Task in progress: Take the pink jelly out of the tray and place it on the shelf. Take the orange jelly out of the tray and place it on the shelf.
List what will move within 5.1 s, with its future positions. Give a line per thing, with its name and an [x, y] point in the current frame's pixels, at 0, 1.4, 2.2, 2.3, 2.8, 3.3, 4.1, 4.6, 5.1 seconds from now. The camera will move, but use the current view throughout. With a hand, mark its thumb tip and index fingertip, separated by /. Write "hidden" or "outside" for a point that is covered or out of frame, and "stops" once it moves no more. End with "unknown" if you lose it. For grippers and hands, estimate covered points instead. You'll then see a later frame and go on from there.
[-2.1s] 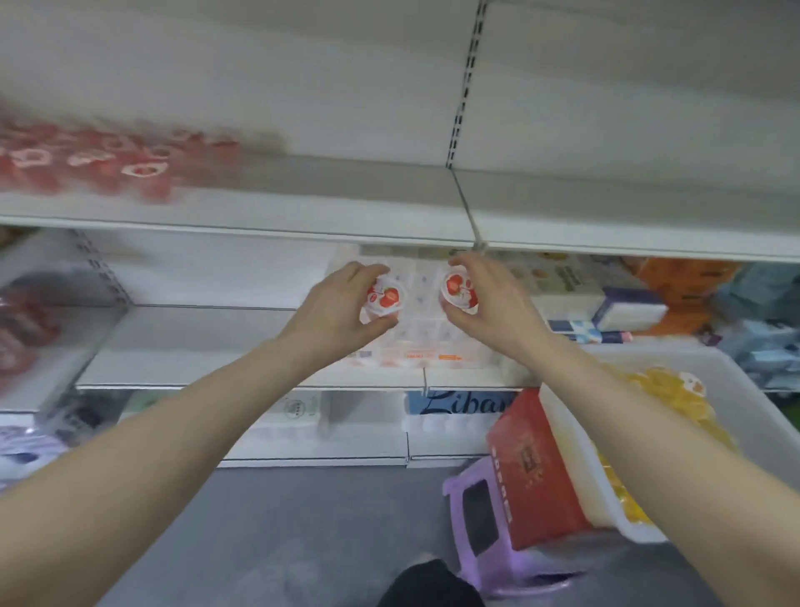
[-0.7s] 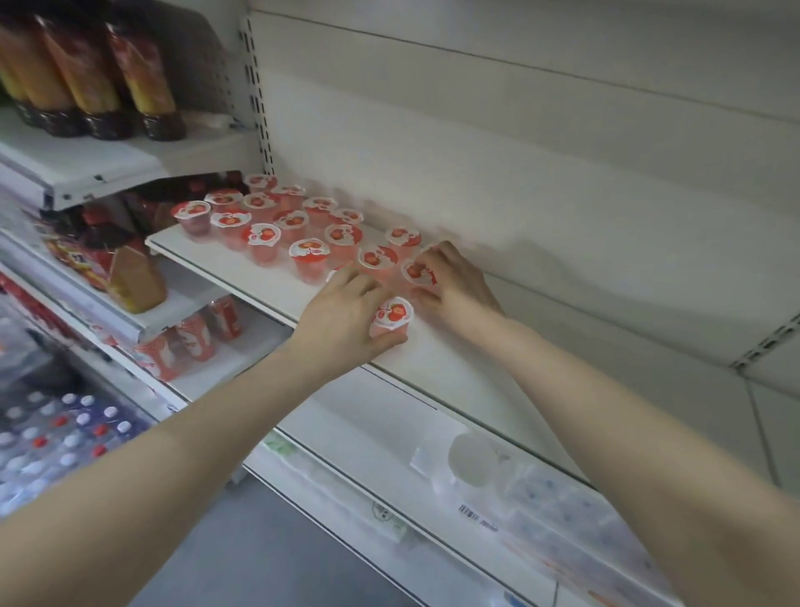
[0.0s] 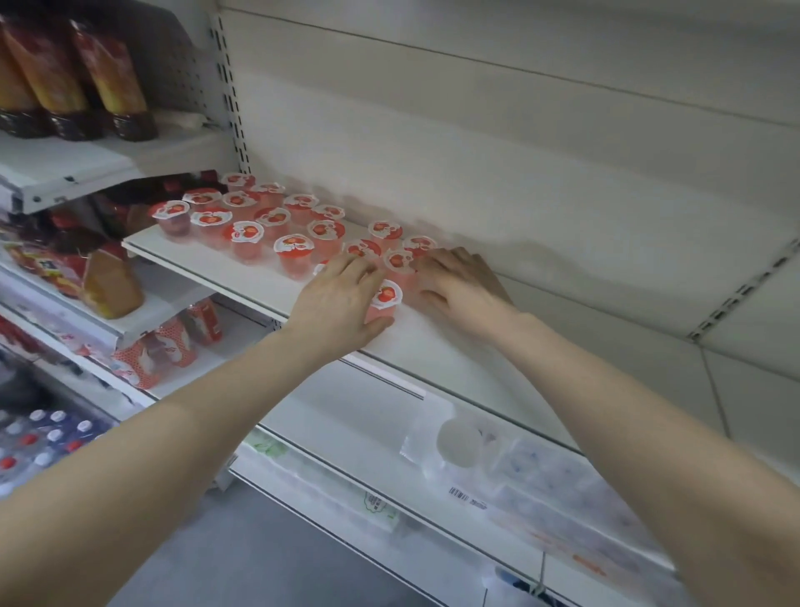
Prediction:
orange jelly cup: hidden hidden outside outside outside outside outside outside [451, 517]
orange jelly cup: outside outside outside outside outside outside outside outside [579, 484]
left hand: [386, 322]/[377, 278] outside outside outside outside outside outside outside [465, 546]/[456, 464]
right hand: [419, 290]/[413, 267] outside outside outside outside outside outside outside [554, 493]/[569, 433]

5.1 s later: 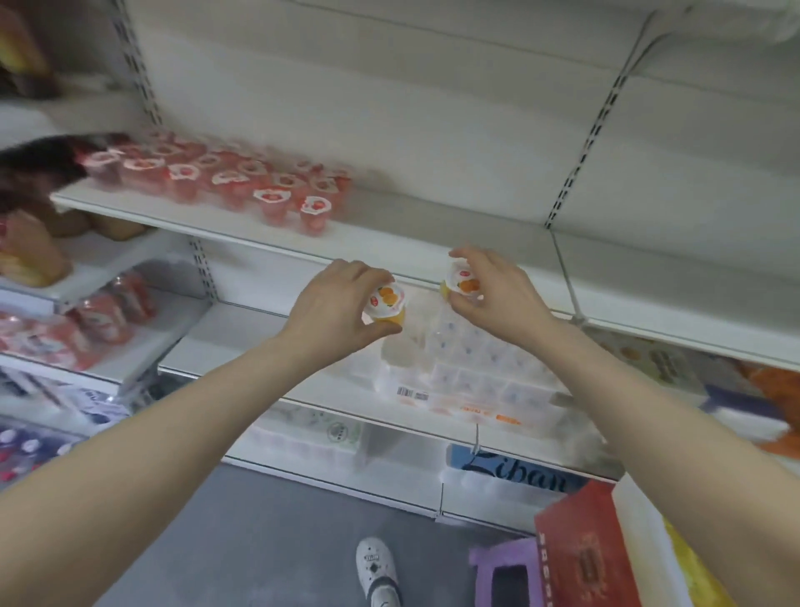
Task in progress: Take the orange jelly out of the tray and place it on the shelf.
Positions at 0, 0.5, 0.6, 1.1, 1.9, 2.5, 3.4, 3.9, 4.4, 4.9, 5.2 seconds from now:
orange jelly cup: [385, 304] [366, 229] [365, 225] [362, 214] [372, 206] stops
orange jelly cup: [462, 280] [406, 201] [398, 198] [376, 185] stops
orange jelly cup: [693, 486] [693, 486] [693, 486] [693, 486] [693, 486] [693, 486] [693, 486] [693, 486] [716, 501] [723, 492] [722, 527]
orange jelly cup: [761, 505] [761, 505] [761, 505] [761, 505] [761, 505] [761, 505] [761, 505] [761, 505] [767, 516] [771, 516] [791, 522]
left hand: [398, 328]/[386, 284] [367, 240]/[366, 207] [367, 236]/[365, 206] [365, 232]/[357, 207] [377, 213]/[363, 191] [469, 299]/[469, 265] [780, 562]/[792, 522] [730, 552]/[730, 516] [739, 541]/[756, 512] [738, 556]/[756, 524] [724, 556]/[738, 511]
right hand: [450, 294]/[455, 258] [398, 212]/[400, 196] [390, 208]/[392, 193] [373, 196]/[376, 184] [414, 203]/[406, 183] [532, 311]/[530, 284] outside [795, 521]/[797, 508] [791, 540]/[788, 518] [785, 527]/[786, 515] outside

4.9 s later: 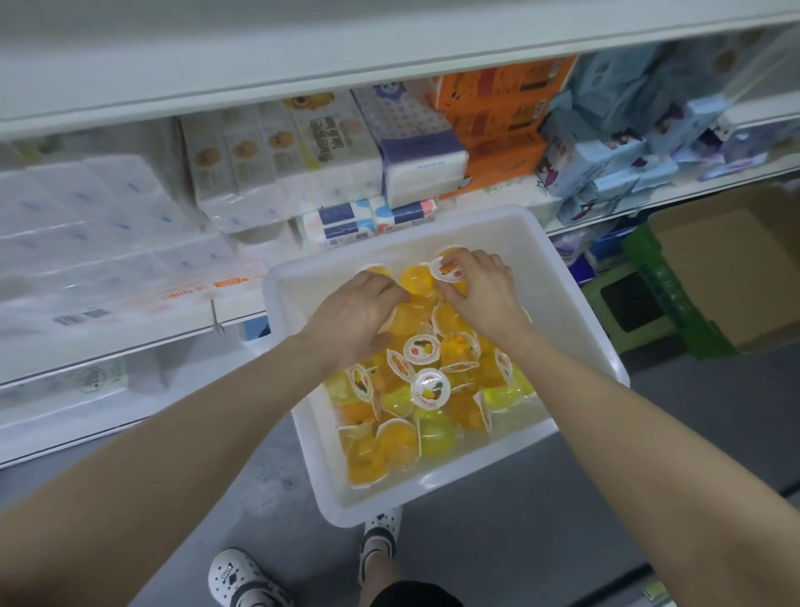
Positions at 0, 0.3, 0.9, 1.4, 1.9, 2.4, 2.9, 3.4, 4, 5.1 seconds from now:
orange jelly cup: [378, 277] [335, 336] outside outside outside outside outside outside outside outside
orange jelly cup: [448, 269] [424, 284] [7, 360] outside outside outside outside outside stops
left hand: [390, 340]/[403, 298] [335, 369]/[341, 312] outside outside outside outside outside outside outside [368, 394]/[366, 358]
right hand: [440, 282]/[447, 266] [415, 298]/[425, 276] outside/[8, 351] outside outside outside outside outside outside [483, 372]/[471, 338]

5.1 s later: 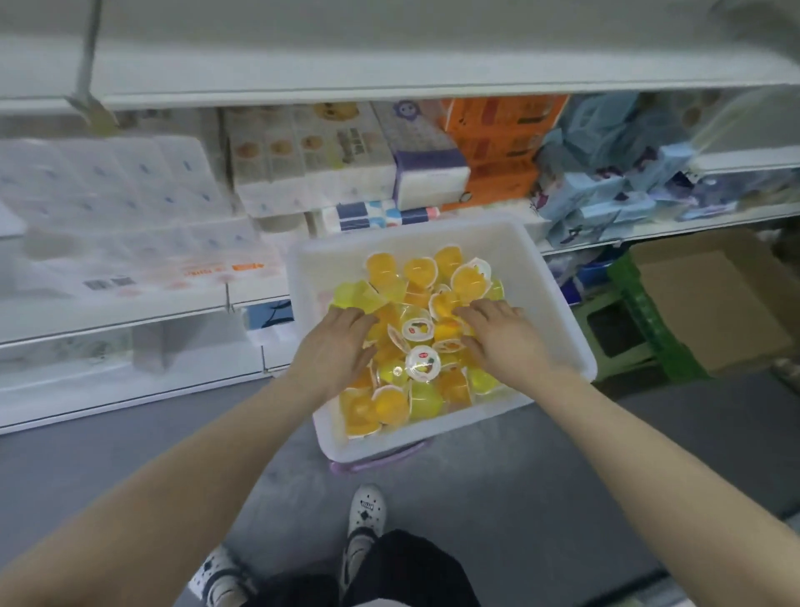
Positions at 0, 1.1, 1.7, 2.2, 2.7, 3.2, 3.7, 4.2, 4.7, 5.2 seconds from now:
orange jelly cup: [392, 342] [396, 338] [210, 296] outside outside outside outside outside outside outside
orange jelly cup: [445, 305] [455, 301] [323, 261] outside outside outside outside outside stops
left hand: [370, 357]/[370, 326] [394, 358]/[395, 317] [217, 323]/[208, 263] outside outside outside outside outside outside outside
right hand: [471, 347]/[462, 318] [455, 313]/[456, 284] [312, 270]/[343, 240] outside outside outside outside outside outside outside

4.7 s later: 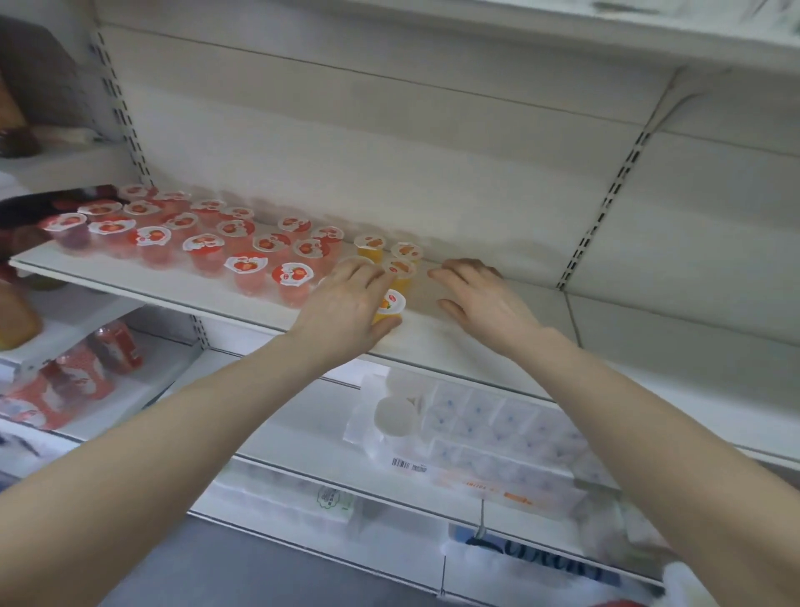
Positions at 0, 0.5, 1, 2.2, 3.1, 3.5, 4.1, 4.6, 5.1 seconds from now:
orange jelly cup: hidden hidden hidden outside outside [529, 604] [411, 407] [441, 313] [445, 293]
orange jelly cup: hidden hidden hidden outside outside outside [509, 385] [471, 278] [453, 259]
left hand: [393, 323]/[382, 282] [529, 469]/[536, 408] outside outside outside outside/[530, 549] [415, 425]/[410, 372] [441, 330]/[430, 301] [444, 308]/[431, 287]
right hand: [447, 307]/[440, 279] [630, 509]/[630, 454] outside outside outside outside/[652, 592] [492, 381]/[505, 355] [460, 289]/[467, 267] [444, 270]/[448, 256]

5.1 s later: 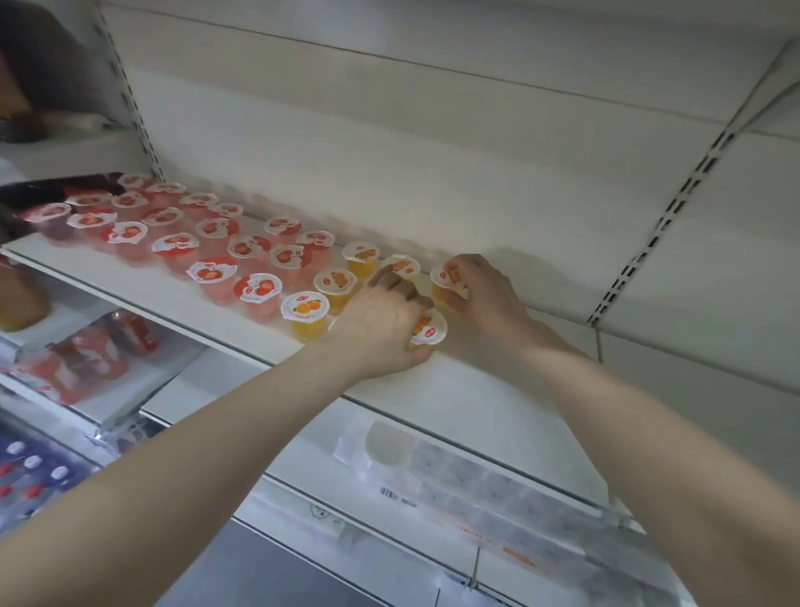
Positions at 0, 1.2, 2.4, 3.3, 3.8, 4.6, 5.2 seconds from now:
orange jelly cup: outside outside outside outside outside outside [373, 488]
orange jelly cup: hidden hidden outside outside outside outside [516, 508]
left hand: [427, 346]/[418, 315] [460, 438]/[464, 374] outside outside outside outside [367, 548]/[383, 475]
right hand: [442, 293]/[450, 276] [550, 444]/[557, 394] outside outside outside outside [487, 528]/[519, 498]

